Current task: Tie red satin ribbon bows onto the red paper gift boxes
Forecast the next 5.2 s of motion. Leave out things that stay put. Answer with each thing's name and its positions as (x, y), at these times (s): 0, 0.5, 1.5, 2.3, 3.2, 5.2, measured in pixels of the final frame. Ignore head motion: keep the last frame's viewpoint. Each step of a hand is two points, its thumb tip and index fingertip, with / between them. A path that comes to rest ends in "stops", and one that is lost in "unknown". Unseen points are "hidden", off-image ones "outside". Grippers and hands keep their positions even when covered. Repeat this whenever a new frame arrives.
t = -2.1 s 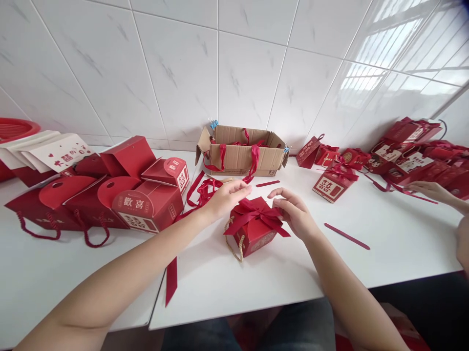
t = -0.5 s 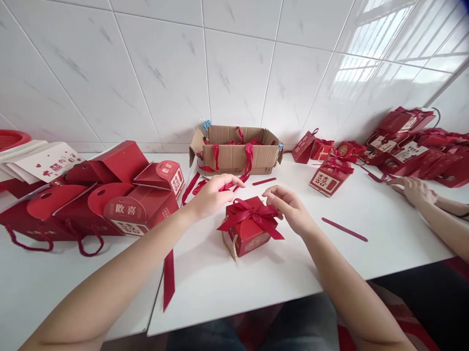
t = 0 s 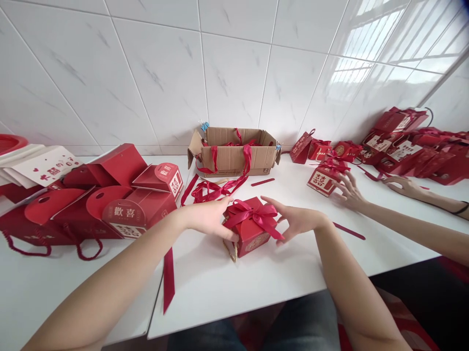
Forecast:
red hexagonal gift box with bow: (249, 227) (265, 192) (283, 177) (303, 176) (329, 174) (329, 174)
red gift box with window: (122, 164) (122, 164) (122, 164) (122, 164) (122, 164) (246, 161)
left hand: (236, 239)/(238, 203) (253, 224)/(250, 195) (252, 223)/(249, 198) (251, 223)/(247, 199) (251, 223)/(248, 202) (249, 222)/(247, 211)
right hand: (279, 243)/(259, 196) (265, 210)/(273, 183) (275, 189)/(292, 170) (292, 184)/(318, 180) (308, 192)/(310, 186) (260, 158)/(261, 138)

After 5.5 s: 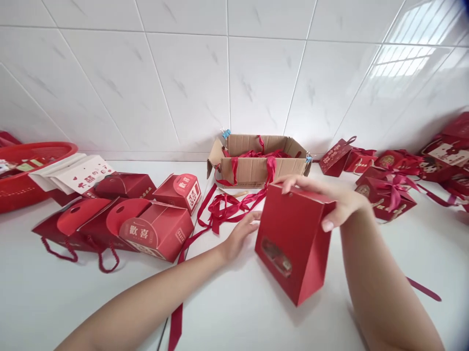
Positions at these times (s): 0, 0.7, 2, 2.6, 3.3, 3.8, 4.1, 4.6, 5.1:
red gift box with window: (295, 241) (271, 221) (297, 267) stops
cardboard box of red ribbons: (260, 162) (260, 162) (268, 169) (279, 177) stops
right hand: (320, 233)/(285, 196) (288, 205)/(270, 193) (307, 208)/(296, 202) (274, 177)/(271, 178) (250, 182)/(249, 173) (264, 173)/(259, 171) (262, 173)/(263, 176) (259, 178)/(247, 173) (257, 180)/(253, 181)

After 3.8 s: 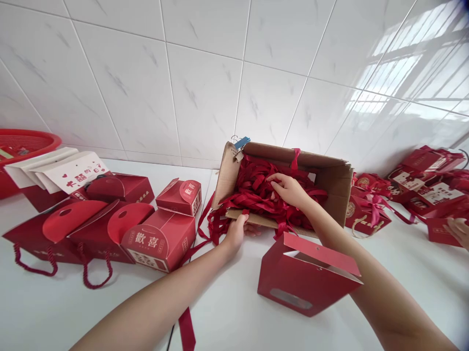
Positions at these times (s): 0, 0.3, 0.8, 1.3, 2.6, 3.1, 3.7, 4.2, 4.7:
red gift box with window: (306, 276) (306, 276) (306, 276) (306, 276) (306, 276) (306, 276) (306, 276) (303, 270) (299, 243)
cardboard box of red ribbons: (283, 190) (284, 190) (285, 189) (285, 189) (281, 176) stops
short red handle strap: hidden hidden hidden hidden (382, 216) (419, 257) (445, 263) outside (468, 275)
left hand: (249, 215)/(254, 220) (248, 215)/(256, 220) (247, 216)/(255, 222) (247, 215)/(257, 222) (257, 207)/(260, 212) (393, 241)/(438, 241) (396, 241)/(432, 256) (331, 268)/(338, 241) (317, 226)/(326, 222)
right hand: (271, 184)/(266, 182) (270, 184)/(270, 187) (267, 189)/(256, 183) (265, 191)/(260, 192) (402, 185)/(419, 184) (433, 253)/(437, 264) (455, 257)/outside outside (460, 261)/outside

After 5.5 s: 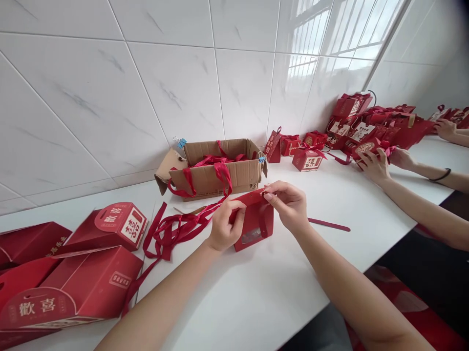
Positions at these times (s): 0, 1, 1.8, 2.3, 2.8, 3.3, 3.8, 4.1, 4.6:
red gift box with window: (253, 220) (253, 222) (262, 209) (252, 217) (240, 230) stops
short red handle strap: (263, 203) (260, 223) (250, 198) (233, 194) (238, 213) (240, 212) (238, 217) (240, 221) (242, 224)
left hand: (242, 209)/(246, 208) (247, 218)/(254, 218) (254, 208)/(240, 201) (220, 186)/(219, 190) (235, 204)/(244, 175) (235, 205)/(253, 199) (249, 215)/(254, 208) (249, 219)/(257, 213) (243, 222)/(260, 213)
right hand: (267, 195)/(267, 194) (259, 204)/(257, 205) (265, 194)/(276, 197) (258, 209)/(268, 211) (251, 234)/(258, 232) stops

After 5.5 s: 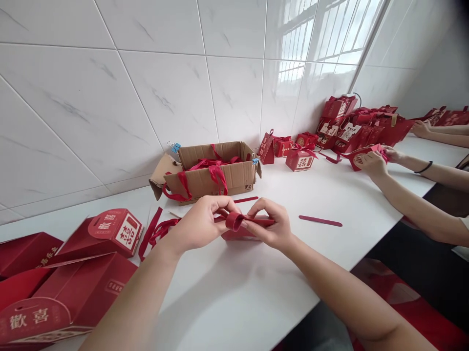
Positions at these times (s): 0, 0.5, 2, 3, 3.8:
red gift box with window: (243, 229) (243, 230) (245, 221) (255, 213) (279, 159)
short red handle strap: (233, 220) (233, 221) (237, 205) (253, 181) (283, 136)
left hand: (242, 223)/(241, 223) (244, 222)/(241, 224) (245, 210)/(244, 211) (249, 214)/(242, 191) (254, 230)/(253, 217)
right hand: (243, 222)/(251, 221) (242, 224)/(249, 221) (246, 212)/(253, 213) (260, 191)/(263, 195) (280, 188)/(285, 182)

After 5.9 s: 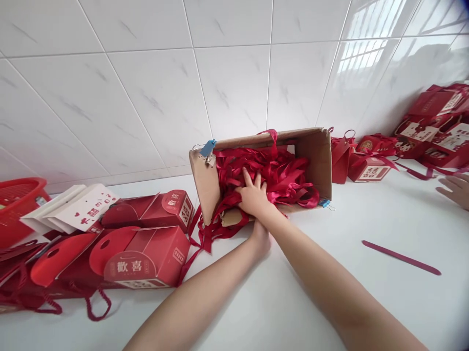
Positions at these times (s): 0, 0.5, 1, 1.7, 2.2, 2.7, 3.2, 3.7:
right hand: (234, 205)/(229, 192) (281, 169)/(276, 168) unknown

